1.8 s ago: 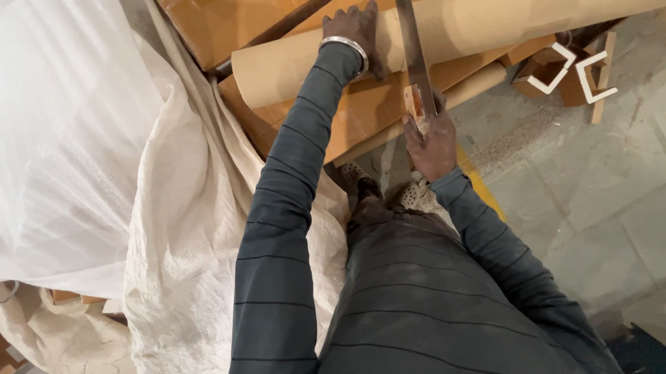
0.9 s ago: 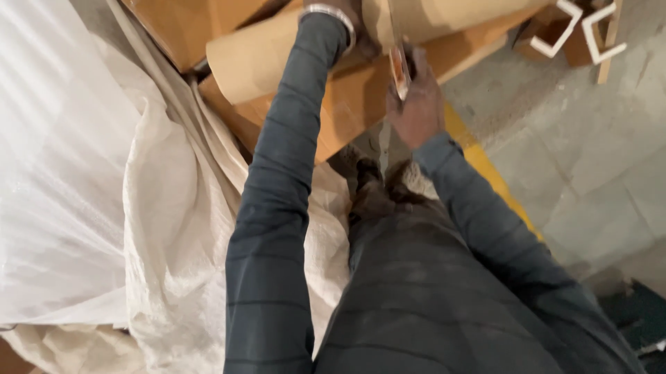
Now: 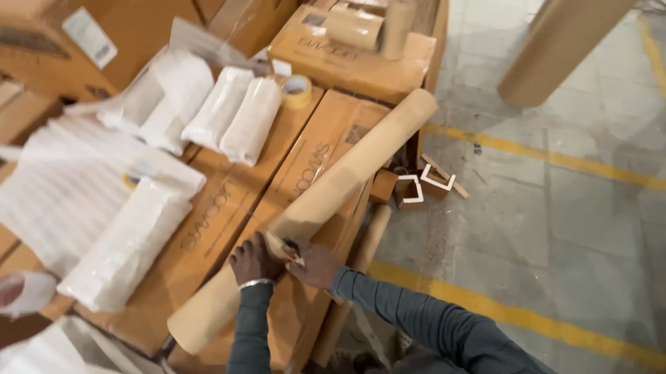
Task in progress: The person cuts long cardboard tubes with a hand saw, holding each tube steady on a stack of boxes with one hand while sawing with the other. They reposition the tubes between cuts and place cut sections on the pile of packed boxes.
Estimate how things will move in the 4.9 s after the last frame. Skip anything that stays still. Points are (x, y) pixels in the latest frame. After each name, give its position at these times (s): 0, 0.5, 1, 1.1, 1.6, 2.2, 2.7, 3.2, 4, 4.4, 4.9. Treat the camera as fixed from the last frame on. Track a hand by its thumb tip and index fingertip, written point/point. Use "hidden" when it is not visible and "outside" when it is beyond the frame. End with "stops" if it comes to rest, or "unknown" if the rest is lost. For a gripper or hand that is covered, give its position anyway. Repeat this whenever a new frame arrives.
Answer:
hand saw with wooden handle: (283, 247) (281, 267) (279, 279) (280, 275) (284, 264) (286, 264) (287, 264) (296, 265) (274, 247) (273, 244) (268, 244)
long cardboard tube: (323, 199) (308, 205) (291, 206) (295, 205) (299, 202) (299, 202) (299, 200) (296, 199) (288, 210) (284, 218) (282, 219)
left hand: (285, 263)/(256, 235) (280, 274)/(249, 257) (282, 288)/(246, 277) (285, 285)/(249, 274) (287, 280)/(249, 263) (287, 280)/(253, 265) (289, 277)/(252, 263) (286, 281)/(248, 262) (291, 272)/(255, 258) (287, 268)/(254, 255) (287, 271)/(250, 254)
right hand: (288, 264)/(289, 236) (289, 282)/(285, 254) (288, 292)/(276, 266) (290, 290)/(279, 264) (291, 278)/(285, 250) (297, 278)/(287, 255) (302, 280)/(291, 251) (319, 281)/(316, 262) (319, 267)/(303, 239) (307, 261)/(300, 236) (300, 262)/(292, 236)

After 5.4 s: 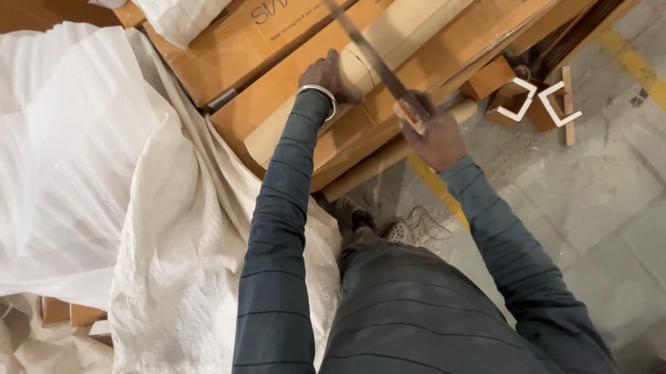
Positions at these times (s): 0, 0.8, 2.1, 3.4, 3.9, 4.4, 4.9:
hand saw with wooden handle: (381, 69) (367, 66) (377, 80) (389, 73) (383, 90) (378, 91) (371, 78)
long cardboard tube: (401, 33) (392, 40) (405, 48) (421, 50) (416, 58) (408, 56) (407, 53)
left hand: (358, 99)/(334, 61) (358, 100)/(335, 57) (356, 108)/(335, 69) (359, 120)/(343, 68) (356, 116)/(341, 73) (354, 115)/(340, 74) (356, 118)/(337, 66)
right hand: (403, 120)/(412, 95) (389, 109)/(401, 80) (391, 130)/(394, 107) (393, 121)/(405, 85) (397, 142)/(402, 119) (391, 140)/(401, 117) (381, 120)/(402, 109)

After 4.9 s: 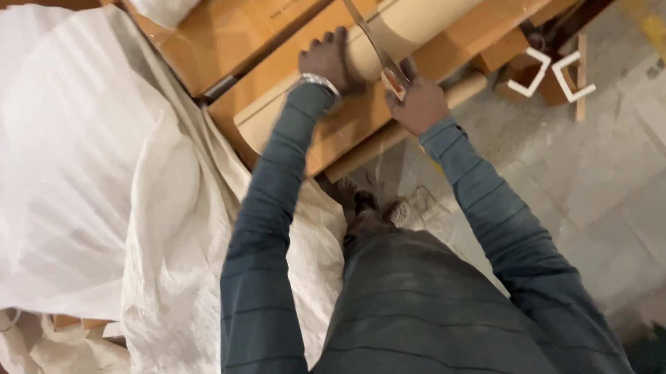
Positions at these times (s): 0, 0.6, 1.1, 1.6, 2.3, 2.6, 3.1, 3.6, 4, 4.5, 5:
hand saw with wooden handle: (377, 50) (396, 62) (384, 75) (376, 64) (352, 141) (365, 135) (366, 89) (369, 98) (364, 82) (355, 85) (368, 97)
long cardboard tube: (418, 21) (441, 19) (436, 19) (421, 28) (422, 74) (438, 52) (434, 34) (428, 36) (408, 48) (421, 45) (433, 54)
left hand: (361, 96)/(340, 36) (358, 98)/(341, 49) (356, 97)/(339, 48) (358, 101)/(343, 47) (339, 165)/(314, 115) (332, 130)/(319, 102) (344, 136)/(319, 93) (347, 128)/(325, 84) (352, 124)/(327, 74) (346, 129)/(319, 80) (354, 136)/(334, 83)
right hand: (388, 98)/(411, 84) (404, 121)/(412, 94) (400, 133)/(409, 105) (388, 110)/(407, 90) (356, 167)/(370, 133) (362, 160)/(375, 130) (390, 150)/(395, 132) (389, 153)/(403, 124) (372, 123)/(396, 118) (372, 128)/(390, 112) (376, 140)/(399, 148)

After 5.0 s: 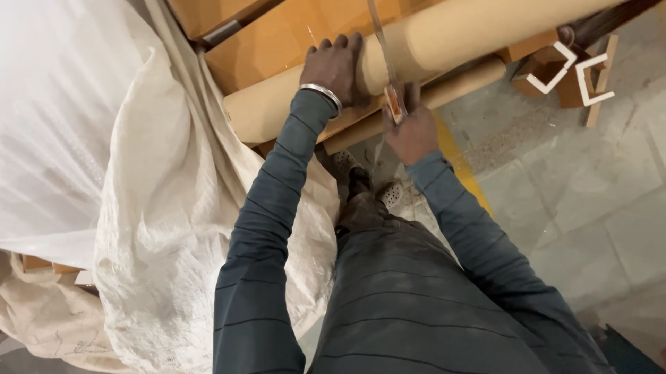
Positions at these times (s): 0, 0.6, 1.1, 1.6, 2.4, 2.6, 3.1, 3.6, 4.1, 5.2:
hand saw with wooden handle: (387, 64) (391, 83) (402, 78) (396, 56) (382, 101) (388, 95) (411, 91) (397, 79) (410, 122) (416, 113)
long cardboard tube: (468, 27) (444, 13) (438, 28) (450, 18) (471, 44) (466, 37) (437, 46) (434, 40) (453, 40) (441, 42)
left hand: (366, 104)/(355, 41) (356, 77)/(344, 20) (366, 81)/(354, 14) (368, 66)/(358, 8) (360, 99)/(352, 53) (361, 99)/(357, 38) (369, 90)/(359, 35) (355, 80)/(356, 22) (362, 98)/(352, 41) (365, 94)/(351, 41)
right hand: (386, 114)/(409, 126) (402, 131)/(418, 102) (398, 115)/(425, 78) (391, 92)/(408, 65) (385, 145)/(408, 122) (387, 145)/(404, 132) (399, 132)/(418, 105) (385, 98)/(411, 73) (402, 159)/(426, 132) (406, 161)/(424, 133)

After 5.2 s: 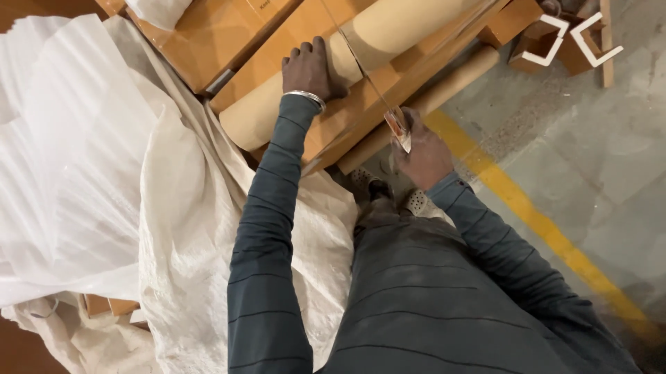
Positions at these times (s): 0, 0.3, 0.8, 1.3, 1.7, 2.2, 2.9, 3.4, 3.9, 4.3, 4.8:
hand saw with wooden handle: (371, 83) (364, 66) (357, 57) (355, 62) (360, 80) (360, 85) (322, 43) (282, 97) stops
long cardboard tube: (401, 21) (397, 29) (407, 17) (416, 13) (400, 16) (393, 27) outside stops
short cardboard tube section: hidden hidden hidden hidden hidden hidden (279, 125) (277, 127) (416, 67) (430, 98) (427, 85)
left hand: (343, 90)/(316, 45) (338, 82)/(320, 45) (336, 86)/(316, 41) (338, 89)/(310, 40) (331, 93)/(306, 49) (339, 100)/(318, 53) (339, 130)/(313, 73) (345, 136)/(305, 60) (389, 111)/(325, 61) (328, 154)/(312, 112) (340, 156)/(302, 107)
right hand: (395, 140)/(404, 108) (376, 105)/(390, 83) (371, 102)/(381, 67) (369, 102)/(383, 59) (385, 140)/(395, 104) (377, 128)/(388, 99) (371, 105)/(373, 68) (368, 132)/(364, 70) (493, 73)/(497, 42) (510, 74)/(507, 45) (521, 11)/outside

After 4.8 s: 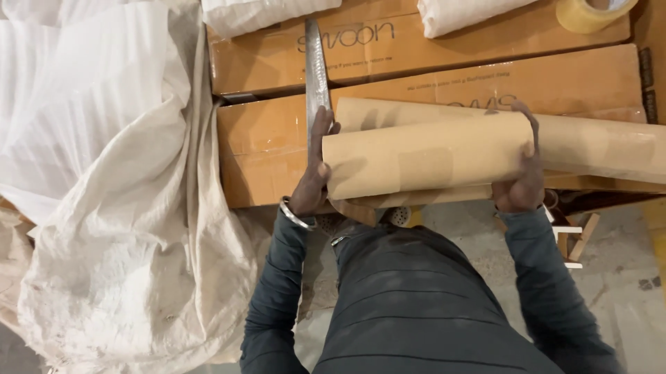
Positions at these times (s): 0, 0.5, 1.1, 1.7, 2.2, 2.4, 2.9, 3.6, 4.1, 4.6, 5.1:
long cardboard tube: (557, 143) (557, 143) (500, 125) (489, 132) (487, 130) (487, 131) (489, 131) (488, 133) (491, 132) (492, 133) (501, 140)
short cardboard tube section: (427, 156) (419, 140) (441, 60) (415, 72) (407, 74) (408, 74) (409, 74) (409, 74) (408, 72) (410, 74) (422, 77)
left hand: (324, 165)/(319, 111) (343, 143)/(325, 103) (358, 109)/(325, 86) (350, 112)/(334, 89) (352, 111)/(335, 90) (352, 111)/(335, 91) (354, 110)/(337, 90) (359, 112)/(340, 93) (359, 111)/(340, 92) (363, 112)/(328, 85) (404, 145)/(411, 55)
right hand: (527, 145)/(515, 107) (504, 145)/(505, 109) (518, 42)/(528, 19) (448, 94)/(436, 41) (440, 99)/(427, 48) (440, 100)/(427, 48) (442, 99)/(429, 48) (438, 128)/(434, 52) (439, 127)/(437, 49) (441, 127)/(440, 51) (445, 132)/(445, 52)

